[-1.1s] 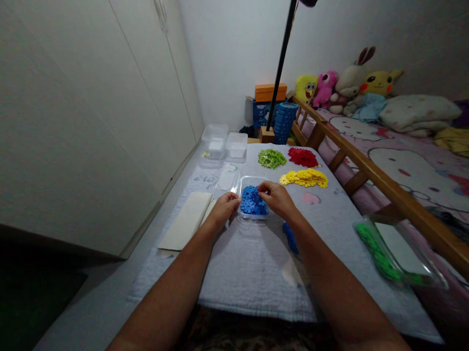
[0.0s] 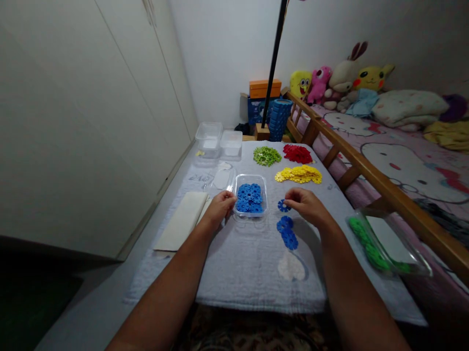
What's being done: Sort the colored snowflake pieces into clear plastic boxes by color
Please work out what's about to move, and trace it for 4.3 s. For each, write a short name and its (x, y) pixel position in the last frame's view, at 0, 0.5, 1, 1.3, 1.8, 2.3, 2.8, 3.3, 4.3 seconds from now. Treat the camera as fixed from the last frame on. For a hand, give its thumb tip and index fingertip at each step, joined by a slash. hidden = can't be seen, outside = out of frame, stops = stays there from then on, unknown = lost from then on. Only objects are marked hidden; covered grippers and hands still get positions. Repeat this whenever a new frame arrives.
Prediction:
blue snowflake piece: (282, 226) (282, 226) (282, 225) (282, 219) (282, 210) (252, 184) hidden hidden hidden
blue snowflake piece: (287, 222) (287, 222) (287, 222) (287, 222) (287, 222) (287, 222) (288, 221) (285, 209) hidden
right hand: (283, 202)/(286, 203) (266, 194)/(263, 191) (286, 223)/(285, 219) (285, 217)/(286, 217) (286, 209)/(288, 209) (258, 183)/(260, 183) (285, 214)/(285, 211) (285, 207)/(288, 207) (287, 234)/(285, 227)

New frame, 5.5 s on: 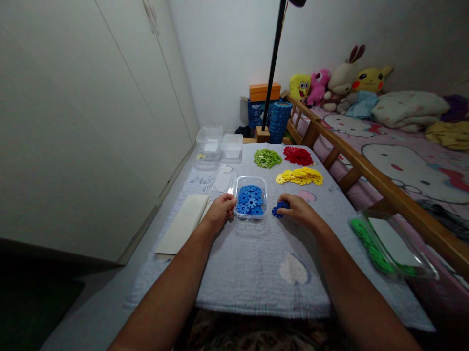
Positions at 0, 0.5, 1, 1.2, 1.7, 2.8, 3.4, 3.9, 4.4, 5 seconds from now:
clear lid with white label: (224, 178) (224, 178) (224, 178) (224, 178) (224, 178) (224, 178) (223, 178) (223, 178) (231, 159) (256, 185)
blue snowflake piece: (282, 207) (274, 197) hidden hidden hidden hidden hidden hidden hidden hidden
left hand: (239, 200)/(233, 202) (240, 202)/(233, 203) (240, 201)/(233, 203) (240, 201)/(233, 203) (239, 201)/(234, 203) (235, 197)/(231, 196) (226, 194)/(228, 192) (228, 193)/(229, 194) (229, 174)/(229, 177) (244, 197)/(241, 202)
right hand: (278, 211)/(278, 209) (275, 197)/(274, 189) (275, 201)/(275, 200) (275, 216)/(276, 211) (276, 208)/(280, 207) (275, 197)/(272, 198) (275, 198)/(271, 199) (275, 198)/(272, 198) (276, 194)/(274, 195) (275, 191)/(276, 201)

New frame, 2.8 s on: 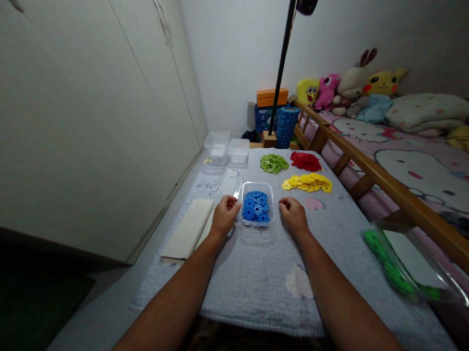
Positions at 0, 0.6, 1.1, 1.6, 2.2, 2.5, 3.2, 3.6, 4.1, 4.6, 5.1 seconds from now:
clear lid with white label: (229, 185) (229, 183) (229, 182) (238, 165) (262, 192) (258, 199) stops
left hand: (241, 203)/(237, 202) (232, 199)/(234, 197) (234, 198)/(235, 199) (235, 180)/(235, 183) (250, 203)/(246, 209) (245, 209)/(239, 221) (243, 212)/(239, 222) (246, 212)/(238, 216) (246, 214)/(239, 208) (249, 216)/(242, 208) (250, 216)/(242, 208)
right hand: (281, 204)/(278, 205) (281, 204)/(278, 205) (281, 205)/(278, 205) (283, 201)/(280, 202) (281, 198)/(282, 208) (274, 202)/(282, 214) (271, 204)/(272, 202) (271, 203)/(270, 199) (270, 210)/(271, 196) stops

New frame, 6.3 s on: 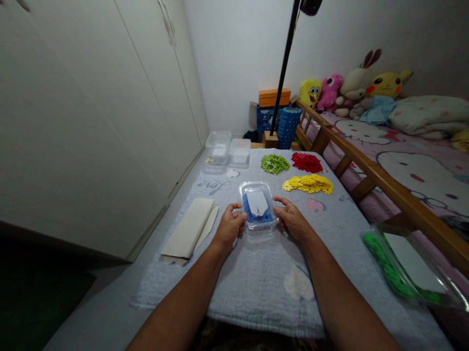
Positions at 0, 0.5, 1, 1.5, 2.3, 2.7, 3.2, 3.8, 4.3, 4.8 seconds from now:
clear plastic box with blue pieces: (258, 210) (258, 209) (258, 209) (258, 209) (253, 208) (256, 206) (269, 209) stops
clear lid with white label: (257, 203) (258, 202) (258, 203) (258, 203) (254, 200) (259, 199) (270, 204) stops
left hand: (249, 213)/(243, 208) (246, 211)/(242, 207) (248, 213)/(241, 206) (249, 212)/(242, 207) (242, 210)/(238, 204) (242, 211)/(237, 204) (253, 214)/(247, 206) (253, 194)/(247, 192) stops
right hand: (272, 207)/(272, 200) (275, 204)/(273, 200) (273, 208)/(272, 200) (272, 215)/(271, 202) (247, 214)/(256, 196) (251, 220)/(257, 205) (280, 212)/(282, 200) (288, 203)/(286, 199) (290, 206)/(294, 213) (283, 211)/(286, 213)

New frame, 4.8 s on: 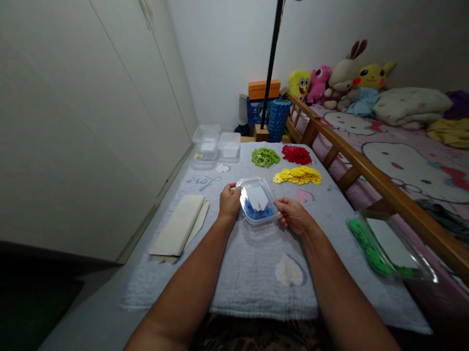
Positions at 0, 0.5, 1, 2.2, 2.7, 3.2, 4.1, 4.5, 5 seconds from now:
left hand: (243, 186)/(239, 185) (242, 186)/(239, 185) (239, 184)/(237, 188) (249, 211)/(241, 203) (249, 212)/(242, 203) (249, 211)/(242, 202) (255, 212)/(248, 205) (256, 211)/(248, 205) (241, 200)/(238, 200)
right hand: (273, 204)/(276, 205) (273, 203)/(274, 200) (273, 203)/(274, 200) (265, 191)/(270, 193) (263, 178)/(268, 182) (261, 180)/(266, 183) (279, 200)/(279, 193) (279, 207)/(280, 199) (256, 208)/(269, 189)

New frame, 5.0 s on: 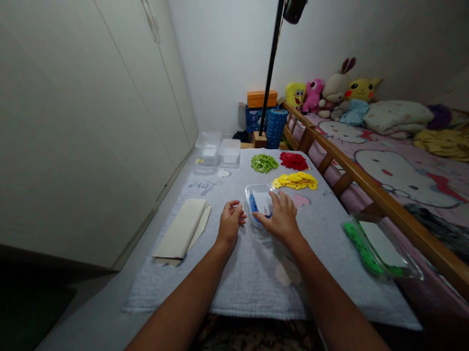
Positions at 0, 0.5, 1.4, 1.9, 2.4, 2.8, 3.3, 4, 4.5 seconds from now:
clear plastic box with blue pieces: (260, 206) (279, 210) (305, 207) (308, 208) (281, 207) (275, 211) (274, 210) (238, 192) (234, 192)
clear lid with white label: (262, 201) (282, 204) (308, 201) (310, 199) (284, 201) (274, 205) (274, 205) (237, 187) (234, 185)
pile of yellow snowflake pieces: (295, 181) (295, 181) (295, 181) (295, 181) (295, 181) (293, 181) (289, 182) (279, 189) (263, 209)
left hand: (242, 204)/(239, 204) (246, 210)/(241, 205) (247, 213)/(242, 205) (248, 213)/(242, 207) (248, 211)/(244, 206) (267, 234)/(268, 214) (269, 229)/(274, 220) (235, 209)/(235, 200) (233, 205)/(229, 195)
right hand: (256, 212)/(269, 194) (275, 220)/(281, 203) (299, 209)/(309, 197) (299, 204)/(312, 192) (272, 210)/(284, 194) (300, 176)/(308, 175) (295, 171)/(301, 173) (280, 191)/(283, 187) (267, 193)/(265, 192)

